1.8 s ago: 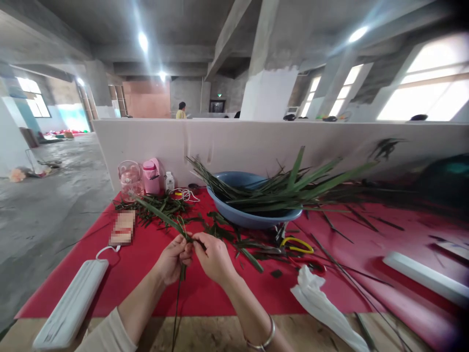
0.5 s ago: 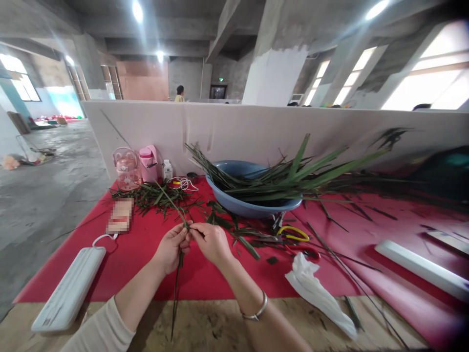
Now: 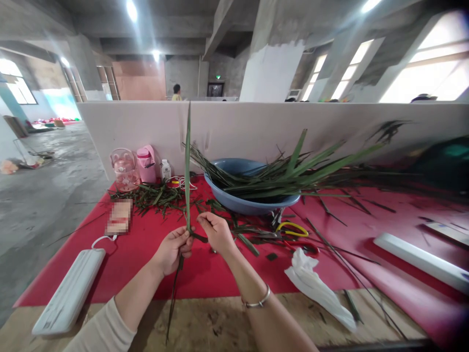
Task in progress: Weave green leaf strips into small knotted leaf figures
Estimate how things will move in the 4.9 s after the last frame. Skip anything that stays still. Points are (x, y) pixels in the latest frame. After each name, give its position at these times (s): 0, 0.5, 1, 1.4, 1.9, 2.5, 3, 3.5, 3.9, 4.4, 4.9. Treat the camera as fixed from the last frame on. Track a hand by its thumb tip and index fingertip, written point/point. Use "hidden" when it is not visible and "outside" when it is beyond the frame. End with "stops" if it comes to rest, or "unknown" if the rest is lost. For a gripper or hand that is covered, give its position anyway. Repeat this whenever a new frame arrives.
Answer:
green leaf strip weaving: (190, 232) (190, 232) (189, 232) (193, 237) (188, 231) (183, 225) (184, 226) (186, 228) (185, 227) (187, 227) (182, 225)
left hand: (191, 231)/(194, 230) (192, 233)/(194, 231) (190, 233)/(192, 230) (195, 238)/(199, 238) (189, 232)/(191, 228) (185, 229)/(186, 223) (186, 227)/(189, 222) (189, 229)/(192, 224) (190, 230)/(193, 230) (189, 230)/(192, 231) (180, 224)/(184, 224)
right hand: (200, 218)/(195, 219) (216, 211)/(224, 194) (220, 208)/(215, 213) (201, 218)/(195, 206) (219, 211)/(215, 218) (196, 234)/(194, 239) (191, 229)/(187, 236) (191, 230)/(187, 232) (191, 231)/(185, 236) (193, 212)/(185, 214) (198, 227)/(185, 244)

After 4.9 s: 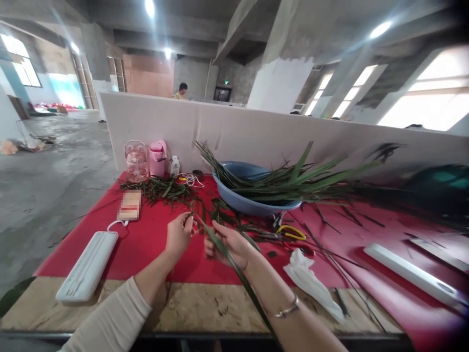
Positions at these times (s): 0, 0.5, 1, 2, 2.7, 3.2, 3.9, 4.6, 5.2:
green leaf strip weaving: (196, 217) (204, 215) (204, 216) (198, 220) (205, 218) (204, 223) (201, 240) (207, 208) (209, 221)
left hand: (192, 216)/(195, 216) (199, 222)/(201, 219) (199, 225)/(205, 221) (196, 219)/(197, 217) (203, 222)/(200, 217) (206, 226)/(210, 225) (210, 241)/(208, 243) (209, 215)/(206, 218) (207, 224)/(204, 214)
right hand: (211, 220)/(200, 233) (210, 213)/(205, 210) (203, 218)/(205, 212) (203, 220)/(203, 225) (204, 223)/(204, 224) (202, 225)/(210, 209) (265, 216)/(232, 221) (216, 208)/(210, 201) (221, 211)/(215, 205)

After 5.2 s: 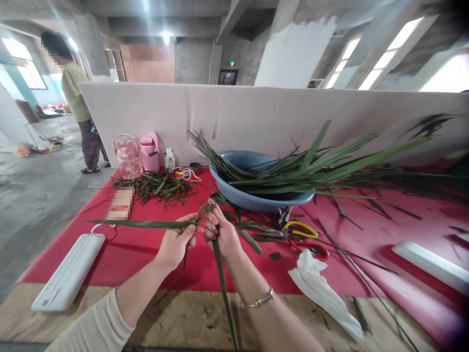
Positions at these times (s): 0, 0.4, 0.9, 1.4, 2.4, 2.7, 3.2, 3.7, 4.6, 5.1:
green leaf strip weaving: (198, 221) (196, 219) (200, 219) (198, 219) (188, 219) (187, 220) (187, 219) (189, 221) stops
left hand: (194, 225)/(194, 212) (194, 224)/(194, 212) (196, 227)/(198, 217) (197, 226)/(195, 221) (191, 220)/(192, 208) (188, 219)/(190, 211) (189, 218)/(189, 210) (192, 222)/(193, 210) (196, 224)/(196, 219) (195, 224)/(195, 227)
right hand: (212, 209)/(206, 203) (198, 227)/(193, 208) (205, 219)/(202, 215) (200, 218)/(203, 217) (200, 229)/(187, 225) (204, 233)/(189, 230) (195, 228)/(183, 226) (198, 232)/(193, 238) (194, 225)/(189, 224) (197, 217)/(194, 215)

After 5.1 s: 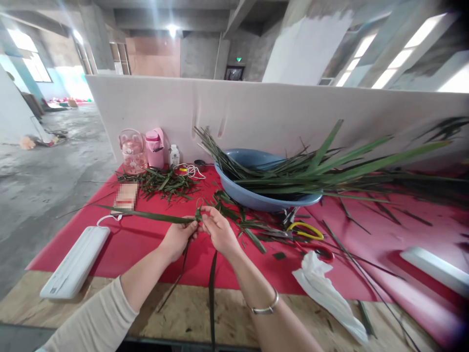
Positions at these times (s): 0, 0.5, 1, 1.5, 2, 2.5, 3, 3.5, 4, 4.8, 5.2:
left hand: (200, 220)/(200, 224) (197, 217)/(194, 215) (198, 218)/(199, 210) (198, 220)/(194, 208) (196, 217)/(196, 213) (199, 220)/(198, 213) (196, 217)/(197, 213) (195, 218)/(197, 215) (199, 223)/(201, 208) (199, 221)/(196, 212) (200, 221)/(196, 211)
right hand: (202, 214)/(199, 211) (202, 218)/(196, 221) (199, 219)/(196, 223) (198, 220)/(194, 212) (198, 217)/(197, 213) (201, 221)/(192, 223) (199, 224)/(195, 229) (208, 215)/(203, 212) (204, 220)/(201, 222) (200, 225)/(193, 224) (204, 230)/(195, 234)

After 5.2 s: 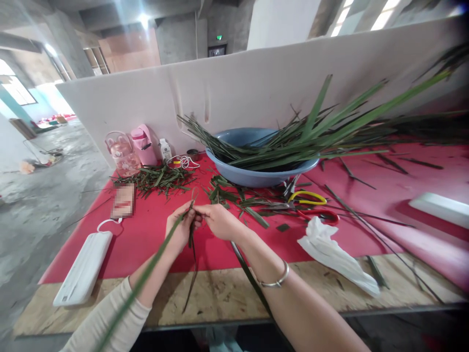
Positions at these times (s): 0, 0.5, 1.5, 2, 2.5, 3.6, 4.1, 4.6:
left hand: (196, 209)/(193, 200) (199, 211)/(197, 200) (197, 208)/(198, 207) (196, 209)/(200, 208) (196, 208)/(198, 203) (196, 208)/(197, 207) (203, 204)/(205, 201) (197, 207)/(200, 206)
right hand: (202, 217)/(193, 223) (199, 210)/(195, 214) (203, 214)/(198, 222) (201, 214)/(199, 225) (201, 210)/(195, 219) (198, 211)/(197, 219) (200, 207)/(201, 214) (198, 209)/(199, 215)

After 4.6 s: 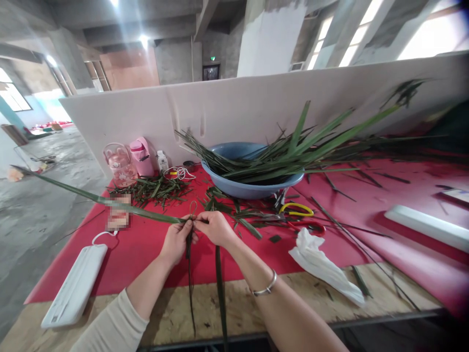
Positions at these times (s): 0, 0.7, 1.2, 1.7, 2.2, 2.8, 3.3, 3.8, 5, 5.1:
green leaf strip weaving: (191, 220) (186, 222) (192, 224) (192, 225) (198, 232) (208, 240) (190, 221) (181, 218) (196, 220) (194, 221)
left hand: (193, 219)/(196, 217) (186, 216)/(193, 216) (197, 222)/(203, 229) (200, 225)/(200, 238) (203, 228)/(205, 235) (210, 237)/(214, 241) (196, 223)/(196, 222) unknown
right hand: (195, 221)/(195, 227) (196, 226)/(189, 228) (194, 218)/(192, 217) (191, 220)/(195, 221) (193, 222)/(197, 199) (218, 206)/(203, 195) (210, 204)/(205, 208) (190, 217)/(182, 218) (199, 221)/(198, 227) (198, 223)/(195, 228)

